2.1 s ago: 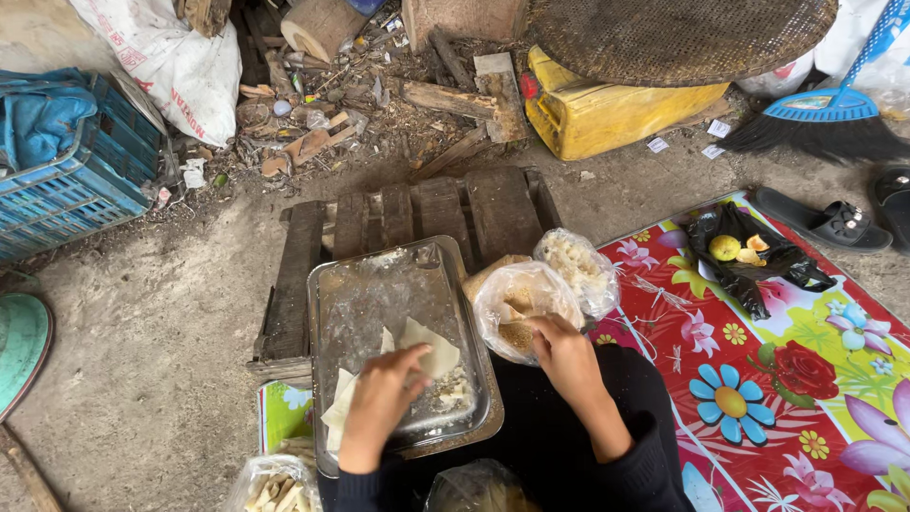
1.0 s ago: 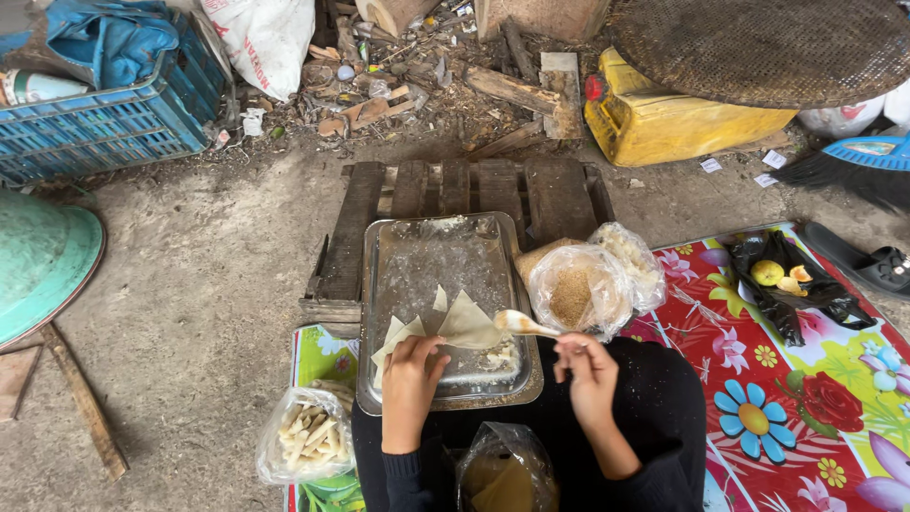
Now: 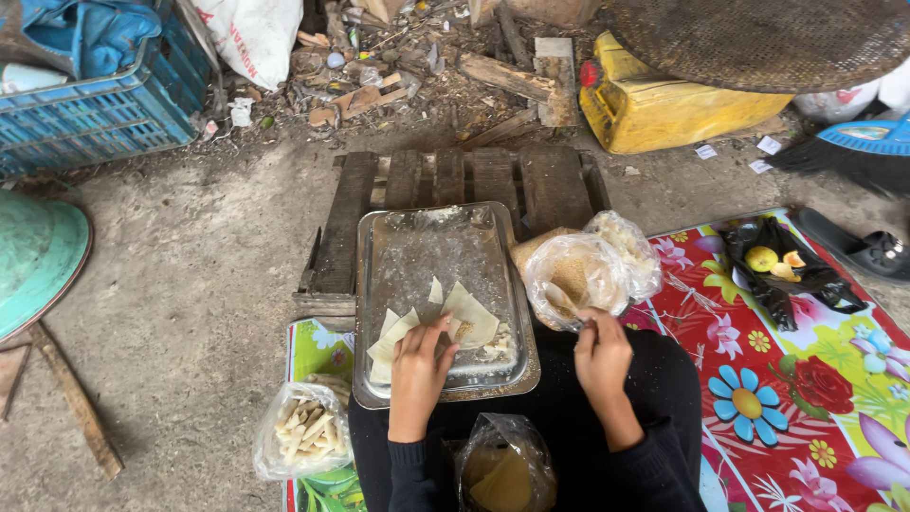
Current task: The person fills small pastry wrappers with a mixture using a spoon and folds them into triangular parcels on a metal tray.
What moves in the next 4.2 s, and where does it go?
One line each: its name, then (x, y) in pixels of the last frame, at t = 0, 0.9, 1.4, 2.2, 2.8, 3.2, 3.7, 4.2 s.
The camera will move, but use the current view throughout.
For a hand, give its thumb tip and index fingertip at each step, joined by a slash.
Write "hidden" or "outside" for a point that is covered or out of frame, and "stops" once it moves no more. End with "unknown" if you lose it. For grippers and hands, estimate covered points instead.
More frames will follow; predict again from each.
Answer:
small pale spoon: (569, 307) (517, 317) (502, 318) (577, 299) (572, 306) stops
left hand: (455, 348)/(446, 319) (453, 345)/(445, 327) (377, 332)/(369, 324) (444, 341)/(443, 326) (456, 344)/(458, 327) (457, 345)/(456, 329) (453, 316)/(449, 313) (459, 333)/(456, 322)
right hand: (594, 321)/(588, 312) (564, 331)/(550, 323) (538, 342)/(529, 335) (592, 318)/(599, 296) (498, 332)/(498, 319) (477, 339)/(476, 321) (470, 316)/(474, 316) (472, 328)/(470, 321)

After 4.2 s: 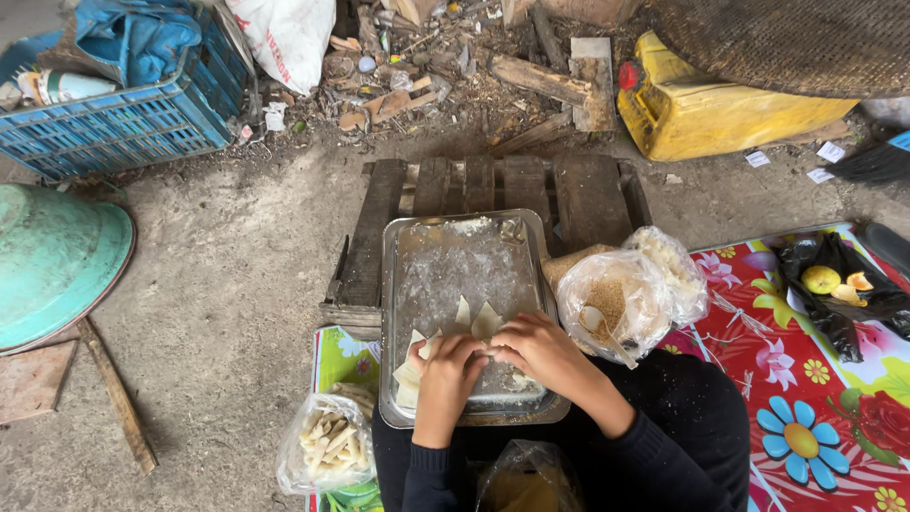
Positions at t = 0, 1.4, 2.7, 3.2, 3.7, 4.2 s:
pale pastry wrapper: (486, 333) (490, 331) (489, 324) (490, 323) (486, 326) (480, 315)
left hand: (485, 360)/(482, 349) (483, 347)/(485, 339) (487, 338)/(487, 331) (488, 336)/(485, 330) (486, 333)/(481, 321) (483, 336)/(481, 310)
right hand: (498, 354)/(497, 347) (508, 339)/(502, 329) (505, 344)/(502, 331) (513, 339)/(499, 326) (500, 335)/(493, 317) (497, 325)/(494, 307)

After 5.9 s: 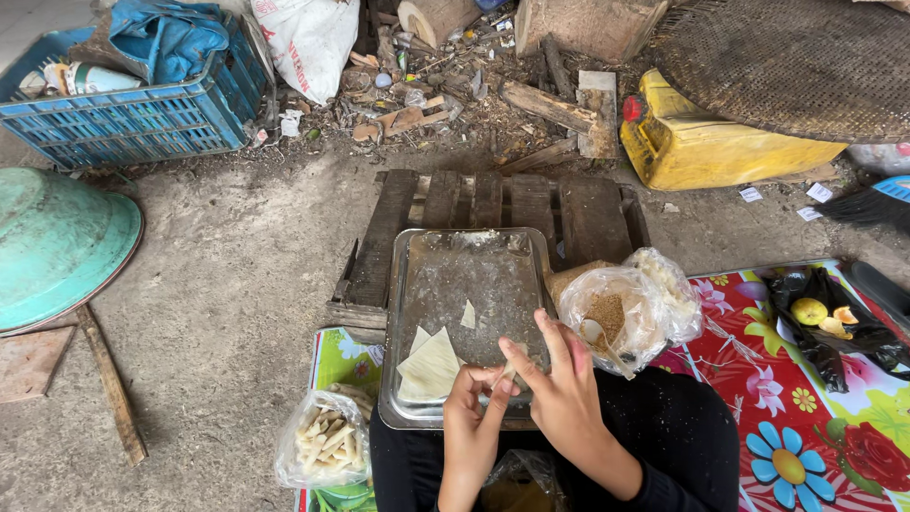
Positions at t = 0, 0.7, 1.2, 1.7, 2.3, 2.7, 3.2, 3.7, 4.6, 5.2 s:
pale pastry wrapper: (429, 366) (429, 366) (429, 366) (432, 364) (486, 308) (486, 325) stops
left hand: (506, 382)/(504, 377) (493, 375)/(489, 375) (316, 437)/(302, 430) (408, 367)/(393, 357) (465, 300)/(462, 300) (456, 330)/(446, 321) (455, 339)/(443, 332) (453, 339)/(442, 334) (466, 344)/(455, 333) (467, 338)/(465, 324)
right hand: (543, 375)/(505, 342) (546, 377)/(505, 362) (618, 339)/(604, 325) (628, 329)/(618, 313) (702, 301)/(700, 278) (701, 308)/(689, 281) (693, 322)/(677, 295) (691, 318)/(678, 289) (675, 314)/(668, 301) (585, 336)/(551, 321)

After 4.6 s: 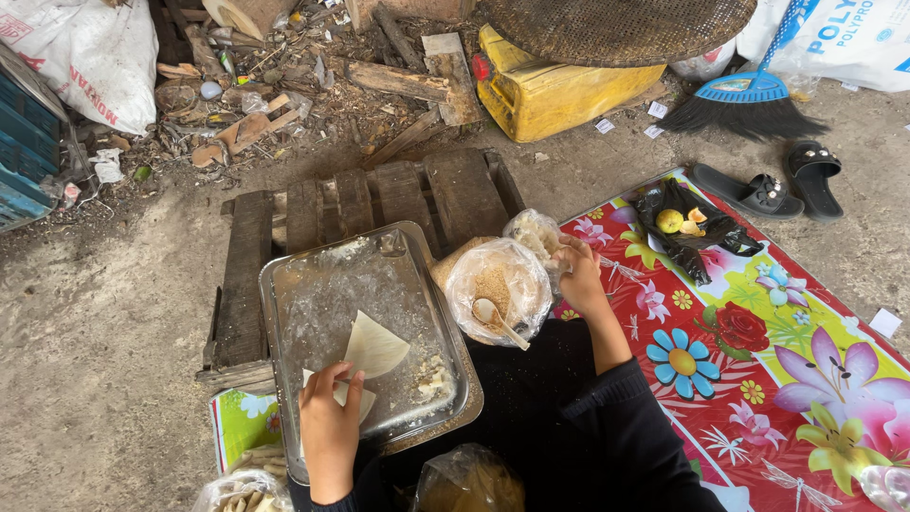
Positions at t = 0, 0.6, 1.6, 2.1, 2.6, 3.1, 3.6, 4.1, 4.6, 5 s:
pale pastry wrapper: (374, 347) (374, 347) (370, 344) (363, 364) (363, 364) (363, 364) (404, 326) stops
pale pastry wrapper: (355, 400) (355, 400) (355, 400) (351, 397) (338, 408) (319, 380) (328, 371) (339, 359) stops
left hand: (358, 375)/(345, 367) (355, 372)/(349, 358) (361, 375)/(354, 375) (358, 404)/(346, 391) (348, 441)/(331, 416) (289, 391)/(290, 386) (395, 367)/(393, 350) (393, 356)/(390, 338) stops
right hand: (563, 270)/(554, 260) (475, 330)/(434, 328) (395, 307)/(352, 298) (576, 257)/(555, 231) (579, 274)/(559, 250) (586, 268)/(568, 246) (539, 298)/(516, 257) (442, 320)/(394, 293) (456, 317)/(402, 288) (455, 322)/(398, 291)

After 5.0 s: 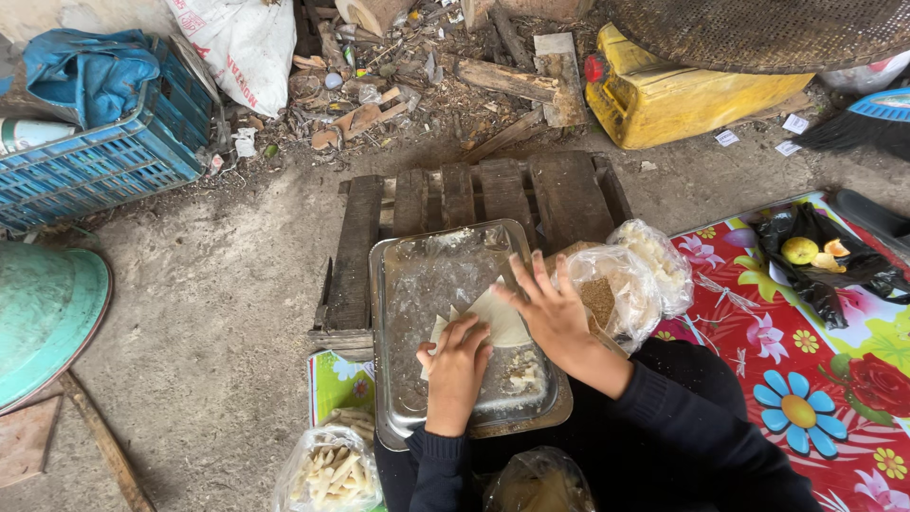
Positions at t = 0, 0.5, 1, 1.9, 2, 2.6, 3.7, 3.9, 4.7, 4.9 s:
small pale spoon: (594, 331) (595, 333) (595, 320) (572, 324) (538, 330) (616, 310) (608, 317) stops
left hand: (489, 351)/(486, 332) (499, 345)/(494, 340) (516, 349)/(504, 328) (491, 357)/(489, 351) (491, 357)/(489, 353) (490, 354)/(494, 339) (498, 364)/(504, 349) (500, 364)/(503, 350) (495, 363)/(498, 342) (496, 364)/(496, 342)
right hand: (550, 323)/(495, 285) (608, 357)/(624, 329) (620, 332)/(617, 322) (620, 333)/(607, 326) (583, 345)/(572, 334) (655, 330)/(652, 325) (521, 347)/(520, 325) (516, 355)/(511, 336) (515, 367)/(508, 347) (516, 365)/(504, 347)

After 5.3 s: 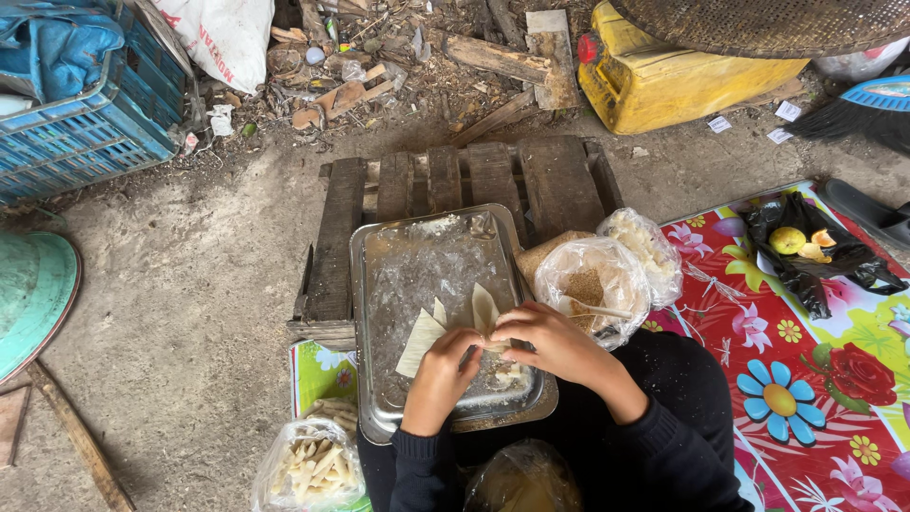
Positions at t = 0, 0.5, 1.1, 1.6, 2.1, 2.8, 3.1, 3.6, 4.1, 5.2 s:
pale pastry wrapper: (488, 321) (485, 316) (486, 312) (484, 311) (484, 312) (483, 318) (479, 312) (476, 312) (477, 304) (477, 283)
left hand: (479, 351)/(481, 340) (474, 328)/(474, 317) (485, 337)/(481, 322) (482, 330)/(479, 321) (486, 335)/(480, 325) (474, 324)/(475, 310) (478, 325)/(471, 315) (475, 320)/(469, 315) (474, 317)/(467, 307) (474, 303)/(462, 272)
right hand: (502, 362)/(494, 341) (496, 324)/(493, 319) (499, 314)/(499, 308) (497, 333)/(500, 321) (494, 321)/(497, 315) (492, 330)/(493, 317) (496, 320)/(491, 311) (493, 324)/(488, 307) (498, 312)/(487, 302) (482, 284)/(481, 254)

